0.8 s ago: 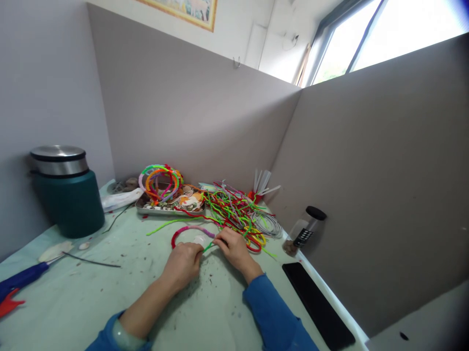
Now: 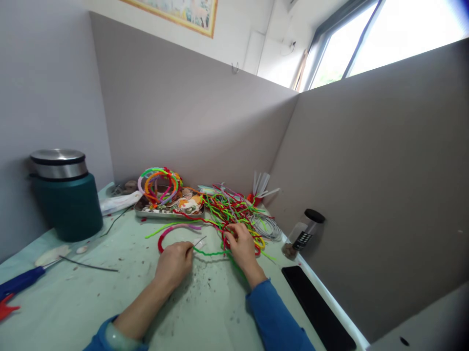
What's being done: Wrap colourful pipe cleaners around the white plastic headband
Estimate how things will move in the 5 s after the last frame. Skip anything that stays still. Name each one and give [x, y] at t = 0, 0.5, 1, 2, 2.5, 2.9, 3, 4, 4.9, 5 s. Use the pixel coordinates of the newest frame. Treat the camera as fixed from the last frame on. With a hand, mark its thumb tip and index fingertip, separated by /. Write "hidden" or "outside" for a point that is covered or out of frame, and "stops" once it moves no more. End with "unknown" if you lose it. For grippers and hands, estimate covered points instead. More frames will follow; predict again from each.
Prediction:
pink pipe cleaner: hidden hidden hidden hidden hidden hidden hidden [222, 169] [185, 248] [181, 251]
left hand: [191, 249]/[194, 251] [194, 254]/[196, 255] [194, 254]/[196, 256] [194, 253]/[196, 257] [194, 253]/[196, 257] [194, 253]/[195, 257] [193, 253]/[195, 258] [192, 256]/[196, 253] [169, 224]/[175, 221] [167, 224]/[172, 220]
right hand: [225, 234]/[225, 231] [242, 225]/[239, 227] [248, 222]/[247, 227] [249, 210]/[248, 211] [239, 206]/[239, 203] unknown

